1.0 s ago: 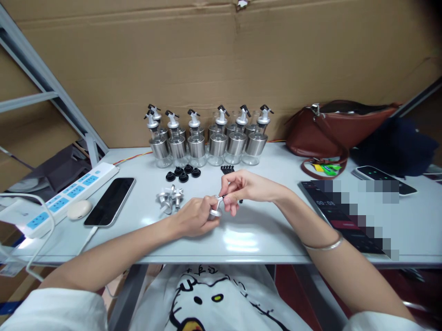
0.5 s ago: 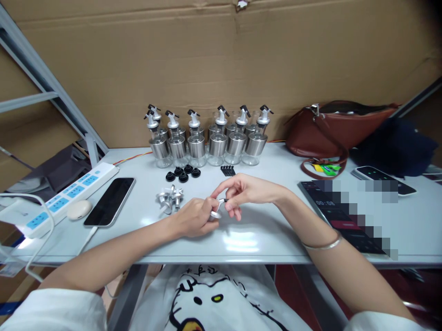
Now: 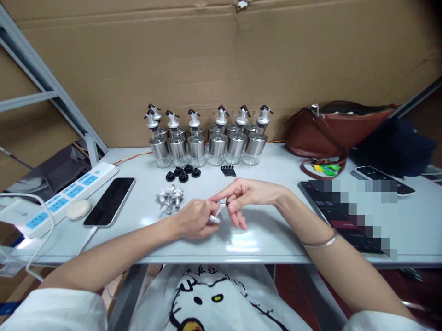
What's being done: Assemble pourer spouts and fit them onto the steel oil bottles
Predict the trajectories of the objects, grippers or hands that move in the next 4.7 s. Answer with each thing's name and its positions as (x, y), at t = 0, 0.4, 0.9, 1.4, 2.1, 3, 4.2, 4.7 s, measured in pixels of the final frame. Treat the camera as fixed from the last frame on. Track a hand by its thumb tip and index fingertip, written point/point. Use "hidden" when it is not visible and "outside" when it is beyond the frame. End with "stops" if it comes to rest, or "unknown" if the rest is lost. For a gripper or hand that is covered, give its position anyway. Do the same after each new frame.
silver pourer spout: (217, 213) (217, 213) (220, 211) (221, 194) (225, 174) (218, 184) (216, 189) (216, 193)
black rubber stopper: (184, 177) (184, 177) (184, 177) (184, 177) (206, 179) (208, 185) (206, 190) (207, 189)
left hand: (215, 219)/(215, 218) (214, 219)/(214, 218) (219, 220)/(219, 208) (181, 173)/(189, 172) (203, 175)/(203, 175) (212, 195)/(203, 185) (210, 199)/(206, 192) (211, 190)/(204, 190)
right hand: (229, 212)/(203, 203) (227, 211)/(213, 209) (230, 207)/(223, 202) (228, 186)/(224, 187) (228, 165)/(235, 170) (228, 183)/(228, 181) (223, 190)/(223, 187) (212, 189)/(217, 194)

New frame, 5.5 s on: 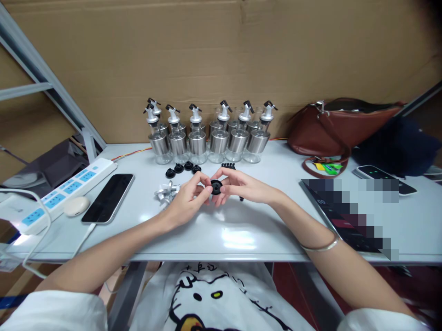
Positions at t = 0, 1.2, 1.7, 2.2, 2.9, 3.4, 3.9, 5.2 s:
silver pourer spout: (216, 190) (214, 197) (214, 197) (213, 196) (210, 196) (210, 177) (214, 174) (223, 188)
black rubber stopper: (215, 187) (214, 195) (213, 195) (212, 194) (209, 193) (209, 182) (213, 185) (221, 201)
left hand: (213, 188)/(209, 189) (212, 200)/(207, 184) (213, 200)/(209, 184) (209, 201)/(208, 183) (209, 199)/(202, 186) (213, 189)/(206, 176) (214, 191)/(216, 179) (220, 204)/(232, 195)
right hand: (216, 191)/(212, 186) (217, 201)/(215, 192) (219, 202)/(213, 191) (216, 203)/(211, 194) (213, 201)/(210, 193) (213, 187)/(218, 179) (216, 190)/(222, 181) (247, 176)/(247, 178)

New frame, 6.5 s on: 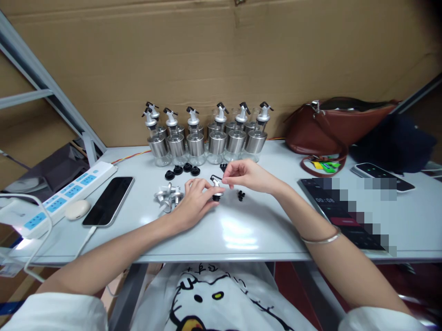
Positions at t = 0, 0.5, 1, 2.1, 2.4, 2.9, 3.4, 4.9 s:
silver pourer spout: (216, 186) (217, 185) (219, 190) (218, 185) (218, 186) (221, 189) (228, 205) (224, 202)
black rubber stopper: (216, 198) (217, 197) (219, 204) (218, 198) (218, 199) (220, 204) (226, 219) (222, 217)
black spout lever: (216, 177) (217, 176) (220, 183) (218, 176) (218, 177) (221, 182) (230, 196) (225, 189)
left hand: (217, 202)/(223, 192) (217, 200)/(223, 192) (219, 207)/(223, 196) (219, 203)/(223, 192) (220, 204)/(224, 192) (221, 207)/(225, 195) (227, 219)/(234, 211) (223, 215)/(229, 205)
right hand: (221, 183)/(227, 182) (221, 187)/(227, 184) (224, 193)/(229, 192) (223, 185)/(229, 184) (224, 185)/(229, 185) (227, 188)/(225, 185) (241, 207)/(223, 207) (229, 207)/(220, 204)

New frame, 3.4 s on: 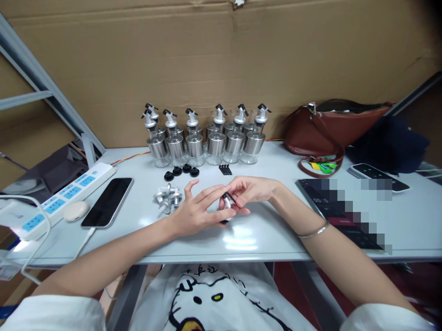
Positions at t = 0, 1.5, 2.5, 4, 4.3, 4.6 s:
silver pourer spout: (227, 205) (223, 202) (216, 184) (219, 197) (219, 197) (220, 201)
black rubber stopper: (225, 220) (221, 217) (225, 179) (229, 194) (229, 194) (231, 197)
black spout lever: (229, 197) (224, 190) (209, 189) (210, 205) (210, 204) (212, 210)
left hand: (226, 219)/(233, 211) (222, 216)/(228, 205) (211, 193)/(207, 184) (209, 210)/(208, 204) (209, 211)/(207, 202) (213, 216)/(210, 209)
right hand: (239, 208)/(222, 208) (228, 208)/(219, 205) (211, 192)/(205, 177) (207, 212)/(226, 196) (206, 205)/(226, 195) (209, 219)/(228, 199)

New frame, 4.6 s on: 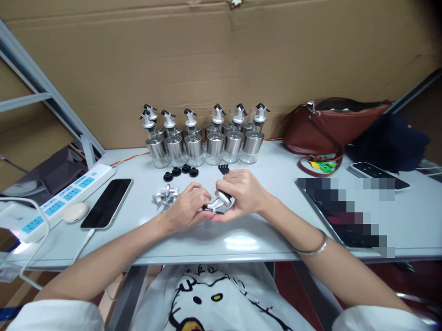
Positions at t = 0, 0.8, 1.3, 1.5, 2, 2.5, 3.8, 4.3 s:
silver pourer spout: (219, 201) (229, 182) (236, 169) (237, 167) (243, 156) (249, 148) (220, 159) (221, 163)
black rubber stopper: (229, 198) hidden hidden hidden hidden hidden (220, 170) (220, 173)
black spout lever: (211, 211) (229, 168) (240, 165) (241, 164) (246, 153) (251, 141) (224, 146) (223, 150)
steel and glass oil bottle: hidden hidden hidden hidden (162, 65) (224, 208) (217, 216) (218, 217)
small black spout cap: (204, 207) hidden hidden hidden hidden hidden (217, 143) (215, 147)
left hand: (212, 217)/(209, 210) (208, 166)/(196, 179) (179, 112)/(173, 107) (180, 125)/(174, 121) outside/(140, 8) (226, 162)/(231, 150) (219, 179)/(217, 160) (218, 174)/(215, 166)
right hand: (208, 219)/(227, 199) (222, 177)/(209, 172) (235, 170)/(242, 189) (237, 170)/(243, 189) (236, 160)/(234, 153) (247, 156)/(238, 153) (224, 180)/(221, 161) (223, 175)/(217, 169)

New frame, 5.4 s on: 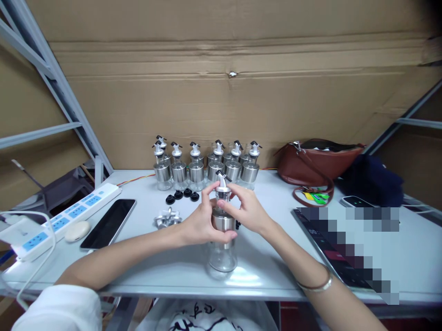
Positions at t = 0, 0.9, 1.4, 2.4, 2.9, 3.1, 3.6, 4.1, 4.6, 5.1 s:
silver pourer spout: (223, 188) (226, 187) (136, 28) (182, 131) (180, 135) (180, 137) (178, 144) stops
black rubber stopper: (223, 198) (226, 197) (146, 49) hidden hidden hidden hidden hidden hidden hidden
black spout lever: (225, 177) (229, 177) (128, 1) (182, 126) (181, 131) (180, 133) (179, 140) stops
steel and glass oil bottle: (223, 234) (222, 225) (164, 89) (182, 155) (181, 155) (179, 160) stops
small black spout cap: (219, 176) (222, 173) (115, 3) hidden hidden hidden hidden hidden hidden hidden
left hand: (237, 237)/(220, 180) (232, 227)/(222, 186) (178, 72)/(153, 59) (185, 145)/(180, 133) (183, 152)/(183, 144) (185, 151)/(184, 144) (198, 157)/(195, 162) (169, 211)/(185, 207) (163, 216)/(180, 208) (164, 209)/(172, 211)
right hand: (217, 200)/(220, 197) (225, 198)/(221, 194) (249, 177)/(236, 174) (232, 185)/(223, 181) (232, 185)/(223, 181) (231, 186)/(222, 182) (220, 194)/(221, 201) (219, 200)/(213, 204) (220, 200)/(212, 193) (221, 199)/(214, 193)

